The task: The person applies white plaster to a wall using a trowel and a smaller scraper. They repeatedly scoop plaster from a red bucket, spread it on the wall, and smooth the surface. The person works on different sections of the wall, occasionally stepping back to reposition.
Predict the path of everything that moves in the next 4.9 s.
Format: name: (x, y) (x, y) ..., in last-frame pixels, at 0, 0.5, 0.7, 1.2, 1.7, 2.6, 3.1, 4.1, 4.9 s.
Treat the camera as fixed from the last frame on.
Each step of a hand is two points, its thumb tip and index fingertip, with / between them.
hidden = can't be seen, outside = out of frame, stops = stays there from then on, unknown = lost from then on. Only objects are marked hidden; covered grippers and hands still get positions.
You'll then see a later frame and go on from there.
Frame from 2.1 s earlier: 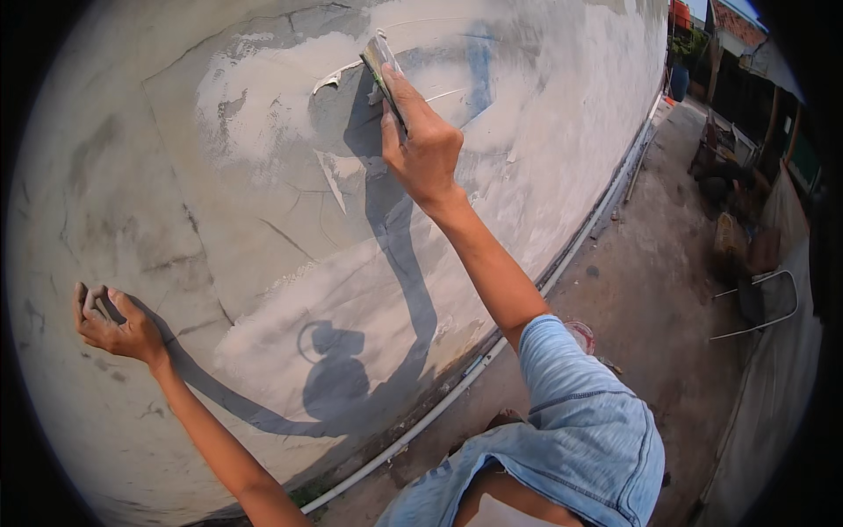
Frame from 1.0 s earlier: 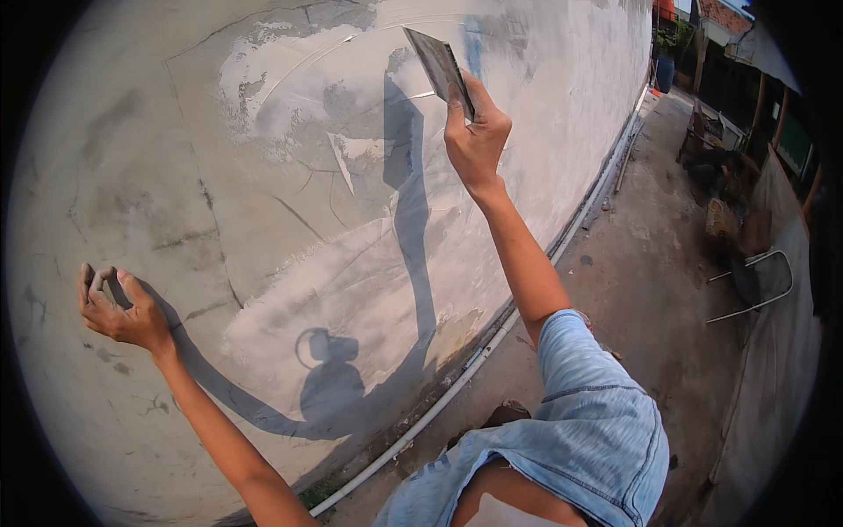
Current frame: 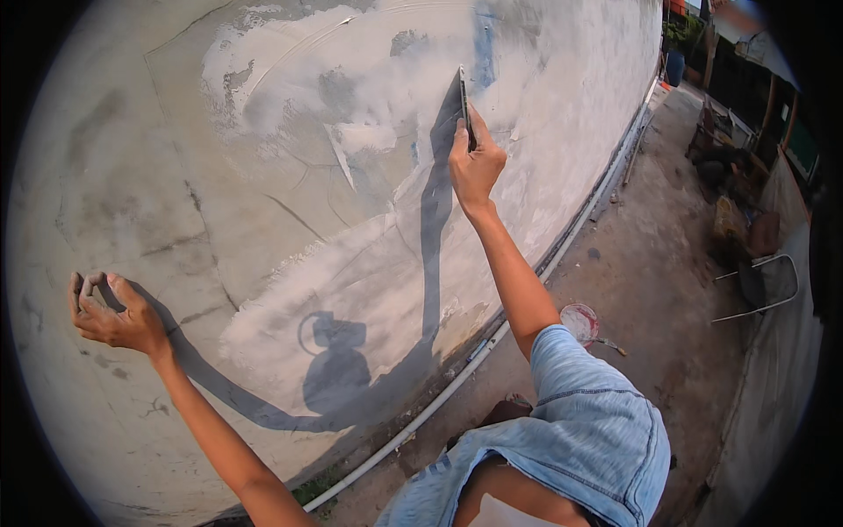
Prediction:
flat metal plaster scraper: (465, 105) (462, 114) (325, 198) (442, 103) (499, 56) (394, 39) outside (288, 197) (286, 233)
right hand: (462, 129)/(467, 102) (459, 141)/(465, 112) (333, 241)/(319, 205) (443, 126)/(444, 96) (506, 73)/(509, 56) (401, 75)/(393, 40) (476, 23)/outside (319, 227)/(279, 210) (312, 267)/(276, 242)

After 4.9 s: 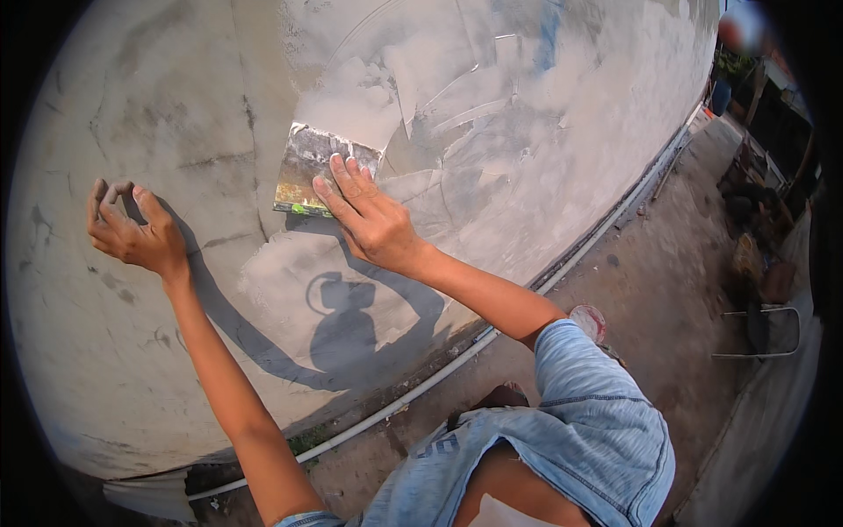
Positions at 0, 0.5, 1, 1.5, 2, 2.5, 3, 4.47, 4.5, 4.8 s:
flat metal plaster scraper: (328, 173) (540, 91) (389, 178) (344, 202) (382, 157) (463, 163) (469, 170) (451, 178) (484, 168) (382, 158)
right hand: (347, 212)/(317, 179) (538, 109)/(545, 90) (417, 208)/(406, 176) (360, 244)/(347, 207) (390, 203)/(383, 167) (454, 194)/(464, 161) (459, 208)/(469, 173) (428, 233)/(428, 209) (453, 217)/(457, 195) (384, 209)/(385, 167)

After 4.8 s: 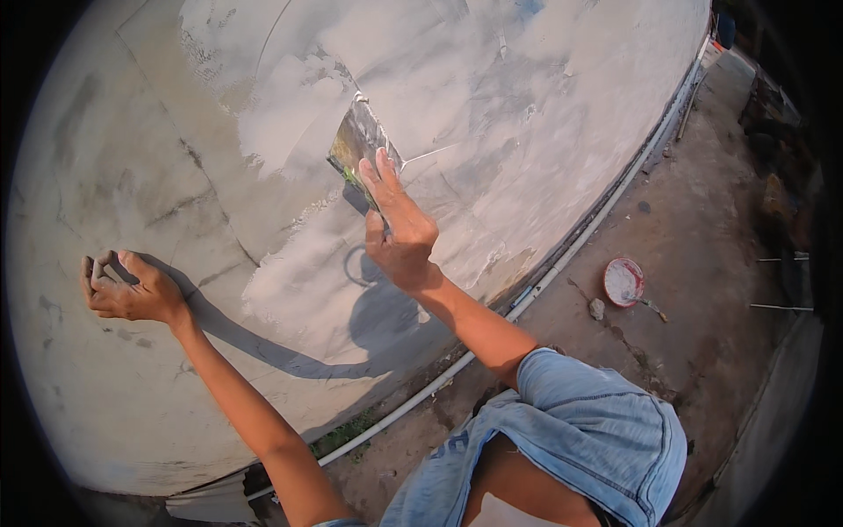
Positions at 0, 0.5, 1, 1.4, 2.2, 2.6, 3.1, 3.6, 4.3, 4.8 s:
flat metal plaster scraper: (364, 149) (516, 98) (444, 159) (429, 213) (538, 83) (564, 119) (453, 240) (649, 17) outside outside
left hand: (122, 247)/(111, 249) (122, 243)/(114, 245) (119, 248)/(110, 251) (115, 249)/(92, 255) (112, 258)/(91, 264) (112, 254)/(89, 262) (115, 256)/(93, 260) (120, 265)/(97, 267) (120, 294)/(98, 304) (107, 297)/(93, 304)
right hand: (379, 203)/(366, 160) (512, 127)/(520, 103) (435, 190)/(447, 157) (458, 236)/(456, 212) (531, 106)/(543, 80) (566, 141)/(575, 126) (473, 246)/(468, 224) (651, 28)/(650, 17) outside outside

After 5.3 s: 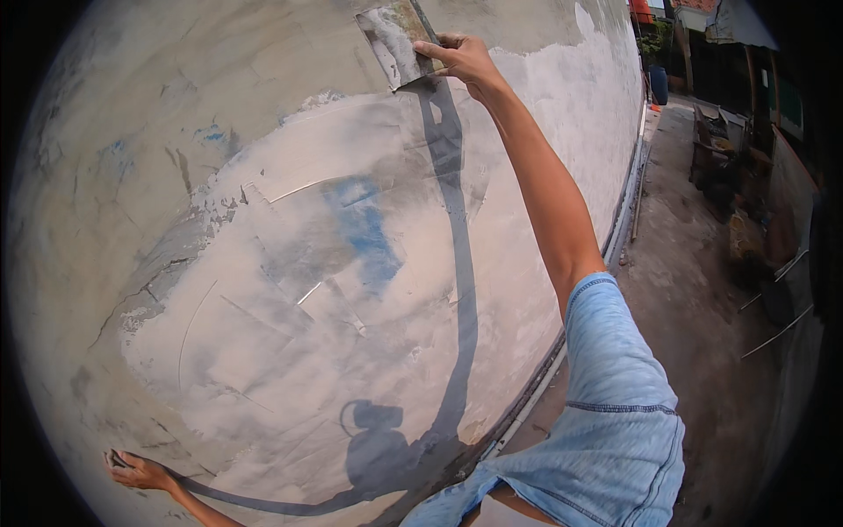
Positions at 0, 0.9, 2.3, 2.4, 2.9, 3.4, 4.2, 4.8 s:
flat metal plaster scraper: (396, 43) (486, 47) (494, 35) (468, 35) (414, 46) (319, 127) (425, 27) (415, 22)
right hand: (414, 45)/(422, 45) (490, 61)/(494, 54) (494, 50)/(497, 44) (467, 50)/(470, 45) (425, 61)/(411, 38) (352, 151)/(325, 117) (437, 53)/(421, 21) (430, 32)/(420, 12)

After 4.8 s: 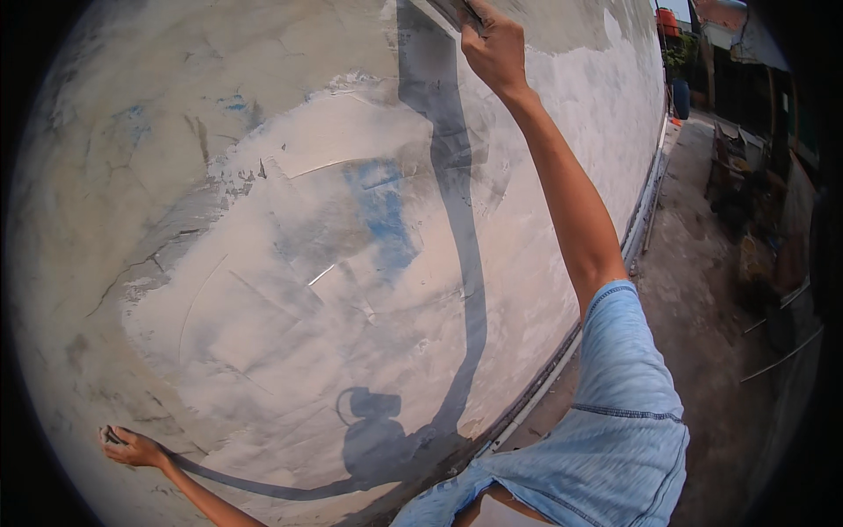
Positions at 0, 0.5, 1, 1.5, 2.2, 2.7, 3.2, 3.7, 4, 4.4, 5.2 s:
flat metal plaster scraper: (448, 12) (452, 19) (462, 53) (352, 157) (320, 205) (383, 112) (189, 276) (183, 254) (139, 416) (372, 250) (357, 223)
left hand: (109, 427)/(102, 426) (108, 429)/(100, 429) (107, 431)/(99, 431) (103, 433)/(97, 433) (105, 432)/(98, 432) (111, 431)/(103, 431) (121, 435)/(115, 431) (130, 426)/(122, 423) stops
right hand: (462, 23)/(453, 2) (460, 34)/(449, 14) (478, 80)/(469, 49) (394, 179)/(365, 153) (365, 223)/(337, 198) (386, 147)/(387, 105) (235, 294)/(190, 285) (199, 291)/(173, 250) (180, 404)/(140, 405) (362, 284)/(378, 250) (342, 252)/(357, 221)

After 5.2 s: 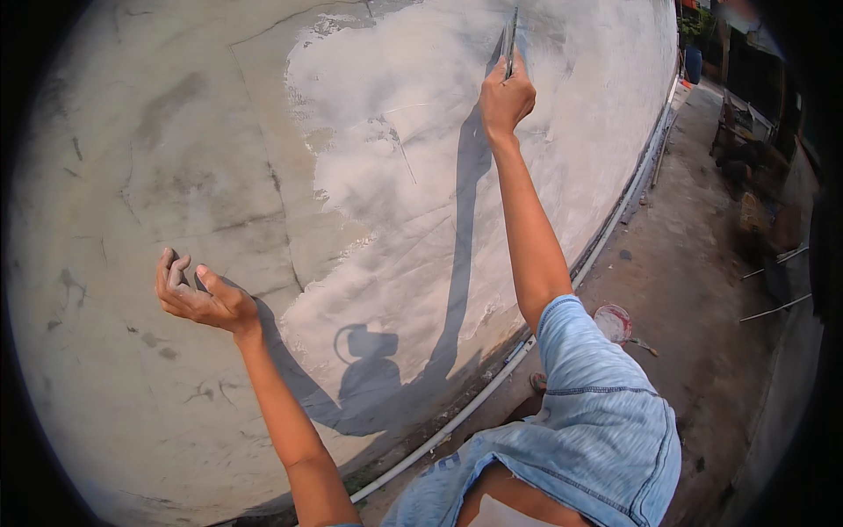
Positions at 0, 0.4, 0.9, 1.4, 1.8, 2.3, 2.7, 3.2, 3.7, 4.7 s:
flat metal plaster scraper: (510, 42) (218, 196) (451, 112) (503, 121) (356, 215) (501, 175) (323, 304) (495, 306) (538, 270) (492, 189)
left hand: (198, 264)/(186, 255) (189, 267)/(177, 260) (200, 269)/(185, 261) (200, 280)/(186, 269) (197, 281)/(183, 270) (195, 277)/(181, 269) (187, 280)/(171, 273) (197, 265)/(168, 264) (155, 331)/(131, 322) (146, 361)/(130, 348)
right hand: (495, 61)/(506, 43) (254, 212)/(214, 195) (440, 141)/(456, 109) (499, 143)/(508, 110) (373, 256)/(360, 221) (486, 195)/(500, 171) (344, 330)/(324, 310) (511, 311)/(499, 300) (543, 273)/(535, 263) (480, 203)/(491, 178)

